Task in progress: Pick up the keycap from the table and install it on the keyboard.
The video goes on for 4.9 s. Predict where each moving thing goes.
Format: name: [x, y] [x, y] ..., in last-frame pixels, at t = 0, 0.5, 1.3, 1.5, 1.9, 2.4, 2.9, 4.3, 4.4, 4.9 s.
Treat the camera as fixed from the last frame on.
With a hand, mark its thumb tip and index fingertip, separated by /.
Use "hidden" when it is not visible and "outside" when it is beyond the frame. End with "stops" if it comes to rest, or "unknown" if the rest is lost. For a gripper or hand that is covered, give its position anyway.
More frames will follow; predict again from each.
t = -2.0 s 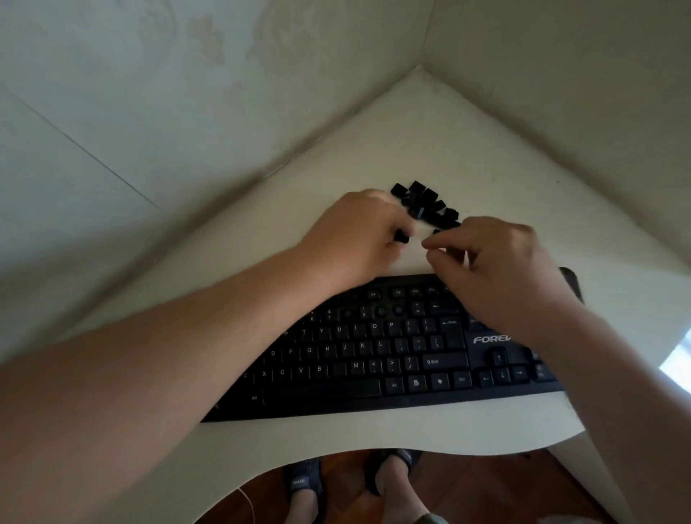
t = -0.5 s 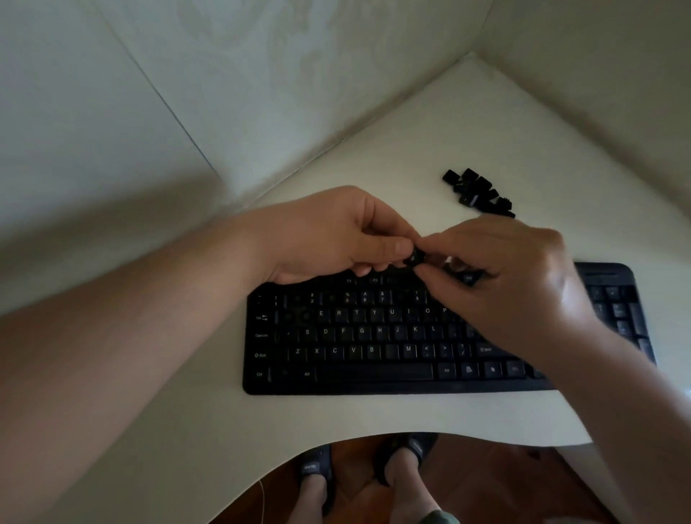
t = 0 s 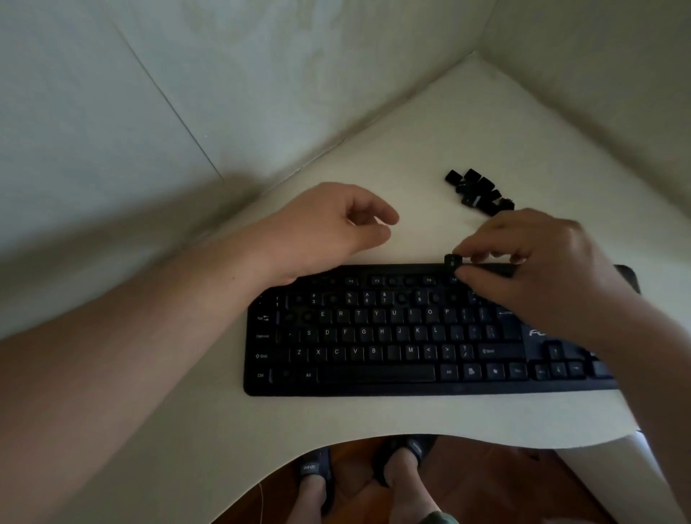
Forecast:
black keycap: [453, 261] [446, 296] [444, 293] [440, 297] [440, 297] [440, 297] [440, 297] hidden hidden hidden
black keycap: hidden [496, 226] [496, 226] [496, 226] [489, 238] [483, 236] [467, 244] [424, 268] [421, 269] [339, 245]
left hand: [389, 231]/[399, 222] [450, 286]/[429, 258] [444, 292]/[432, 260] [462, 251]/[442, 244] [453, 250]/[445, 243] [440, 250]/[447, 241] [464, 238]/[470, 230] [405, 286]/[421, 254] [404, 287]/[418, 254] [327, 242]/[328, 235]
right hand: [463, 269]/[456, 255] [449, 307]/[442, 292] [451, 297]/[450, 294] [514, 231]/[504, 215] [487, 244]/[492, 236] [476, 237]/[484, 237] [471, 241]/[463, 237] [423, 285]/[425, 247] [417, 289]/[427, 255] [334, 252]/[340, 242]

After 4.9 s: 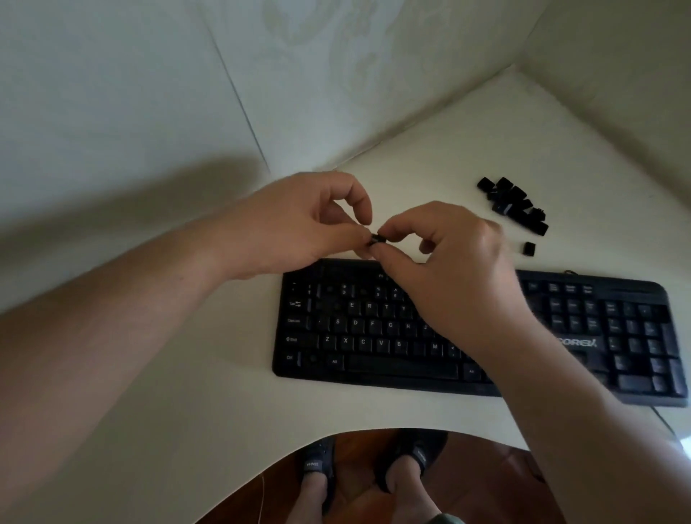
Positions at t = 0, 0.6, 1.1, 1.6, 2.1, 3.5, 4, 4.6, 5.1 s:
black keycap: [377, 239] [295, 262] [298, 263] [296, 265] [299, 262] hidden hidden hidden hidden
black keycap: [529, 248] [529, 248] [529, 248] [529, 248] [529, 248] [533, 232] [526, 258] [502, 270] [477, 241]
left hand: [365, 235]/[367, 228] [287, 261]/[289, 265] [295, 266]/[295, 267] [291, 266]/[293, 264] [294, 264]/[297, 263] [520, 237]/[550, 221] [513, 274]/[520, 250] [485, 269]/[507, 257] [465, 245]/[468, 239]
right hand: [373, 244]/[379, 236] [295, 261]/[302, 258] [294, 264]/[300, 263] [299, 259]/[301, 265] [305, 264]/[307, 266] [541, 230]/[531, 215] [526, 262]/[530, 252] [496, 286]/[520, 252] [468, 251]/[478, 237]

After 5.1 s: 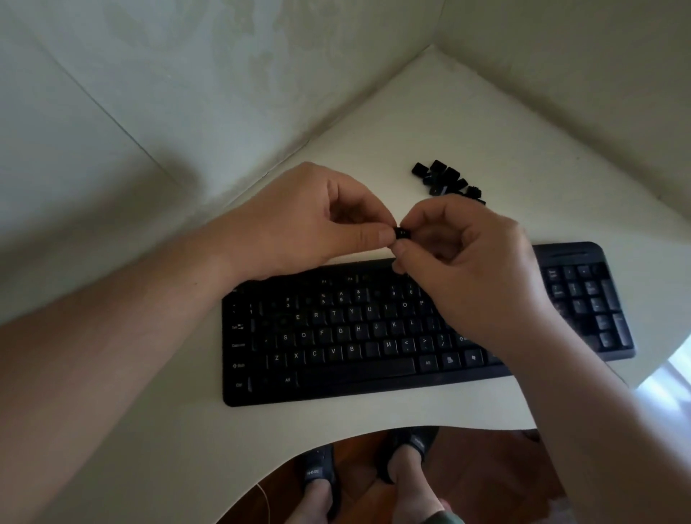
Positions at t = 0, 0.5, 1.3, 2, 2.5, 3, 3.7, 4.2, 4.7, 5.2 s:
black keycap: [402, 233] [401, 241] [383, 267] [380, 269] [385, 275] [385, 275] hidden hidden hidden hidden
black keycap: hidden hidden [469, 201] [469, 201] [469, 201] [471, 203] [436, 215] [408, 234] [403, 233] [383, 252]
left hand: [392, 239]/[396, 232] [381, 240]/[387, 238] [377, 263]/[373, 260] [374, 276]/[373, 270] [397, 245]/[380, 247] [432, 217]/[444, 197] [424, 216]/[445, 197] [399, 228]/[401, 201] [394, 230]/[396, 224] [367, 255]/[375, 245]
right hand: [397, 244]/[403, 228] [404, 248]/[401, 238] [385, 273]/[386, 268] [390, 272]/[383, 280] [469, 214]/[469, 193] [487, 200]/[475, 196] [449, 226]/[434, 222] [413, 241]/[405, 227] [403, 239]/[399, 231] [390, 255]/[387, 255]

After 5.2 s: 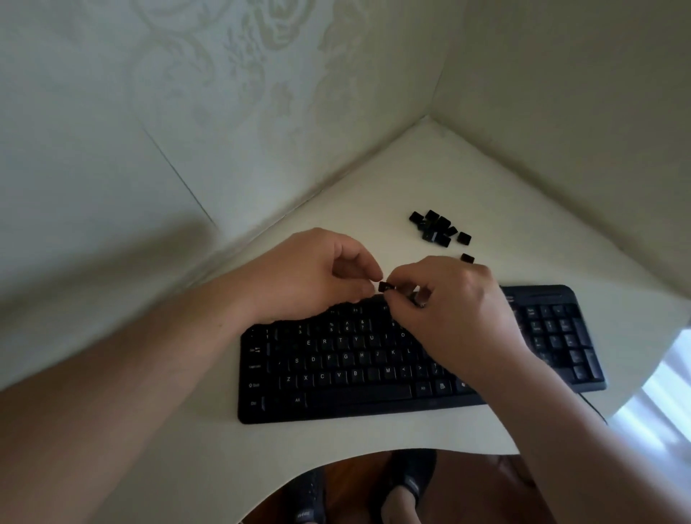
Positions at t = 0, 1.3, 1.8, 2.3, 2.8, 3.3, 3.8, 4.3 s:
black keycap: [385, 287] [303, 309] [303, 312] [318, 313] hidden hidden hidden hidden
black Q keycap: [468, 258] [468, 258] [468, 258] [468, 258] [467, 259] [416, 246] [392, 258] [333, 282]
left hand: [372, 290]/[379, 282] [304, 310]/[303, 306] [302, 314]/[299, 304] [309, 288]/[312, 283] [401, 261]/[399, 256] [416, 262]/[420, 238] [385, 269]/[391, 249] [327, 293]/[331, 280]
right hand: [392, 291]/[389, 290] [301, 314]/[307, 313] [304, 313]/[308, 312] [359, 285]/[346, 275] [464, 260]/[462, 248] [428, 247]/[413, 243] [401, 265]/[398, 253] [338, 294]/[332, 277]

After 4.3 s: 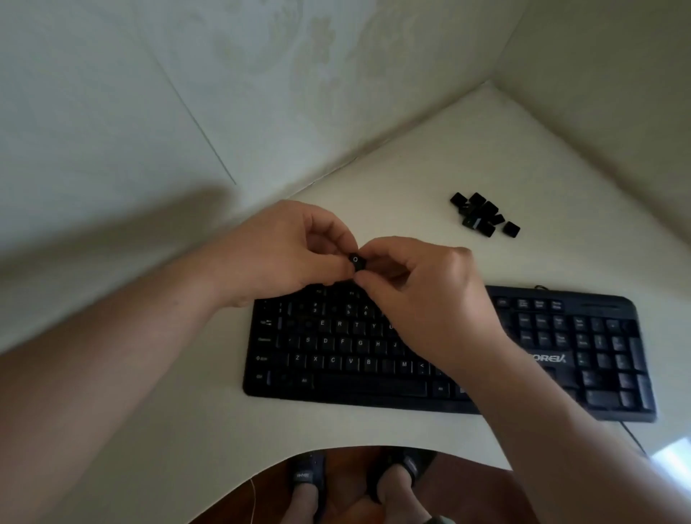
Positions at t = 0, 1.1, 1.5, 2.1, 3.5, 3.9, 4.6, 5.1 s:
black Q keycap: [356, 261] [289, 323] [283, 327] [282, 324] hidden hidden hidden hidden
black keycap: [511, 229] [511, 229] [511, 229] [511, 229] [511, 238] [443, 240] [397, 260] [406, 276]
left hand: [348, 273]/[354, 259] [286, 307]/[290, 273] [288, 316]/[295, 267] [288, 315]/[296, 264] [433, 242]/[453, 231] [451, 258]/[460, 230] [387, 266]/[401, 247] [397, 280]/[402, 250]
right hand: [360, 275]/[355, 256] [290, 325]/[292, 305] [287, 321]/[287, 317] [286, 318]/[288, 319] [512, 243]/[510, 238] [454, 251]/[435, 241] [406, 268]/[401, 246] [416, 285]/[412, 266]

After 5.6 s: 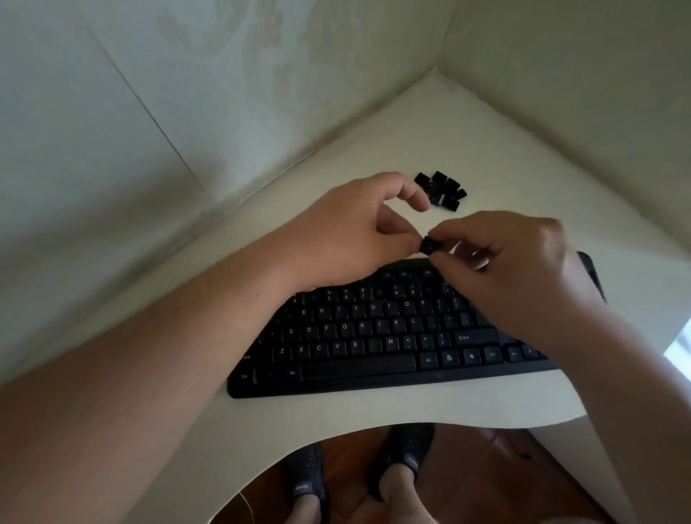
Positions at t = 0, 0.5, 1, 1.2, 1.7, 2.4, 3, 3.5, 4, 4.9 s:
black keycap: [429, 245] [443, 280] [442, 274] [440, 279] [441, 277] [433, 288] [431, 289] [430, 287] [438, 286] hidden
left hand: [420, 241]/[430, 211] [426, 275]/[449, 235] [430, 275]/[457, 221] [425, 276]/[456, 216] [436, 268]/[450, 207] [429, 287]/[432, 251] [429, 290]/[432, 244] [431, 283]/[434, 240] [433, 286]/[437, 236] [433, 243]/[434, 231]
right hand: [438, 257]/[428, 245] [453, 292]/[445, 278] [442, 284]/[446, 264] [442, 289]/[448, 268] [448, 283]/[446, 266] [439, 297]/[425, 282] [436, 292]/[428, 286] [439, 287]/[433, 281] [465, 277]/[455, 262] [446, 209]/[453, 210]

